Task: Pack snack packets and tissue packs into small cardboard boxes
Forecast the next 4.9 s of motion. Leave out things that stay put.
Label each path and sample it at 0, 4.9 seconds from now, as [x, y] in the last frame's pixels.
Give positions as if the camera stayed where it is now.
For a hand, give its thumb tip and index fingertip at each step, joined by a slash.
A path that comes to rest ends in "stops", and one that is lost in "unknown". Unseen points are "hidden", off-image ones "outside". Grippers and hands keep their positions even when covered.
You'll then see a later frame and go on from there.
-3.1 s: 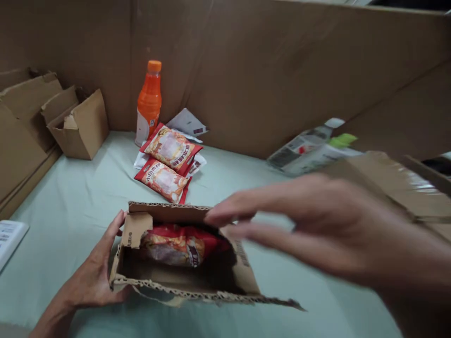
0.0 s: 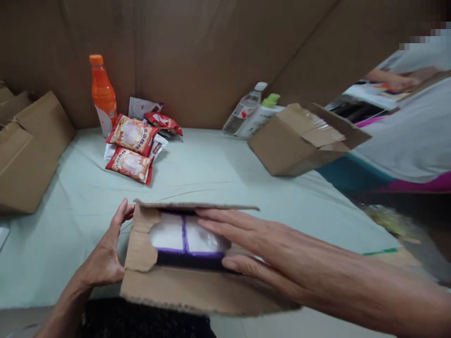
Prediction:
small taped cardboard box: [194, 258] [61, 126]
taped cardboard box with long flaps: [300, 141] [282, 218]
left hand: [150, 276]/[122, 198] [143, 229]/[136, 195]
right hand: [221, 250]/[194, 221] [364, 232]/[352, 232]

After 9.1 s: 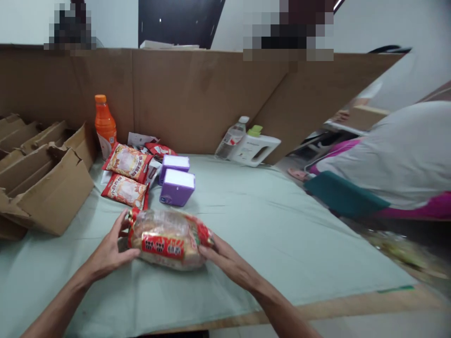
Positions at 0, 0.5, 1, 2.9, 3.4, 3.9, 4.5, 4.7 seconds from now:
taped cardboard box with long flaps: [51, 191] [51, 191] [51, 191] hidden [117, 266] [116, 273] [118, 267] [122, 268]
large clear and red rice cracker bag: [168, 238] [164, 207] [168, 208] [214, 253] [227, 271] [199, 170] [131, 270] [136, 268]
left hand: [135, 248]/[127, 210] [140, 215]/[127, 193] [137, 228]/[139, 210] unknown
right hand: [203, 246]/[190, 225] [188, 223]/[191, 205] [192, 222]/[192, 209] [231, 261]/[230, 244] [215, 253]/[219, 258] [181, 223]/[174, 232] [148, 256]/[134, 243] [192, 245]/[182, 236]

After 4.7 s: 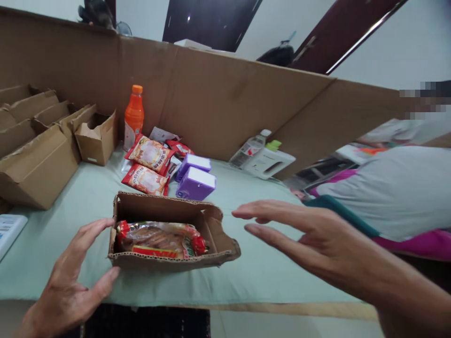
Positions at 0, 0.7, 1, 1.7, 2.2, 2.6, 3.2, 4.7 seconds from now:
taped cardboard box with long flaps: [169, 235] [188, 239] [191, 242] [192, 233] [183, 231] [176, 232] [195, 246] [300, 164]
left hand: [110, 257]/[111, 221] [112, 268]/[139, 266] [108, 269]/[137, 262] [125, 249]/[136, 240] [129, 233]/[145, 211] [128, 261]/[145, 225] [122, 259]/[140, 232] [168, 235]/[172, 209]
right hand: [241, 222]/[223, 216] [219, 273]/[211, 221] [236, 265]/[232, 278] [221, 268]/[219, 264] [206, 253]/[198, 225] [202, 272]/[194, 236] [208, 289]/[176, 241] [244, 212]/[238, 208]

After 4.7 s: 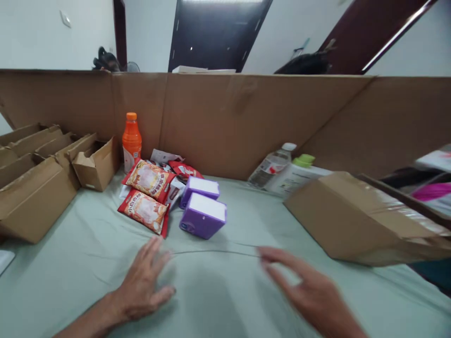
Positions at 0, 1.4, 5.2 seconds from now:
small taped cardboard box: [96, 164] [78, 203] [134, 336]
purple tissue pack: [203, 216] [203, 216] [116, 279]
red and cream snack packet: [144, 211] [148, 219] [132, 224]
left hand: [166, 282]/[170, 248] [79, 188]/[74, 185] outside/[95, 314]
right hand: [267, 261]/[259, 252] [170, 244]/[165, 236] [111, 316]/[117, 271]

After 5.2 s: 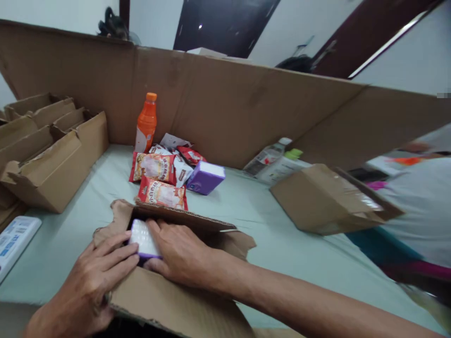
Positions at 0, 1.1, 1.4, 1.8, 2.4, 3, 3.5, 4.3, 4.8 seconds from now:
small taped cardboard box: [176, 272] [177, 263] [176, 264] [175, 261] [182, 246] [189, 242] [180, 235] [177, 237] [395, 269]
purple tissue pack: [206, 177] [249, 246] [211, 246] [195, 240] [199, 242] [199, 242] [199, 242] hidden hidden
left hand: [110, 286]/[142, 260] [114, 284]/[145, 251] [116, 293]/[144, 250] [113, 293]/[144, 252] [116, 271]/[135, 255] [131, 265]/[144, 256] [132, 244]/[139, 223] unknown
right hand: [149, 264]/[146, 234] [266, 265]/[262, 225] [219, 253]/[213, 249] [200, 254]/[191, 230] [256, 226]/[246, 213] [222, 207]/[206, 203] [236, 208]/[220, 188] [209, 279]/[185, 234] [433, 282]/[440, 272]

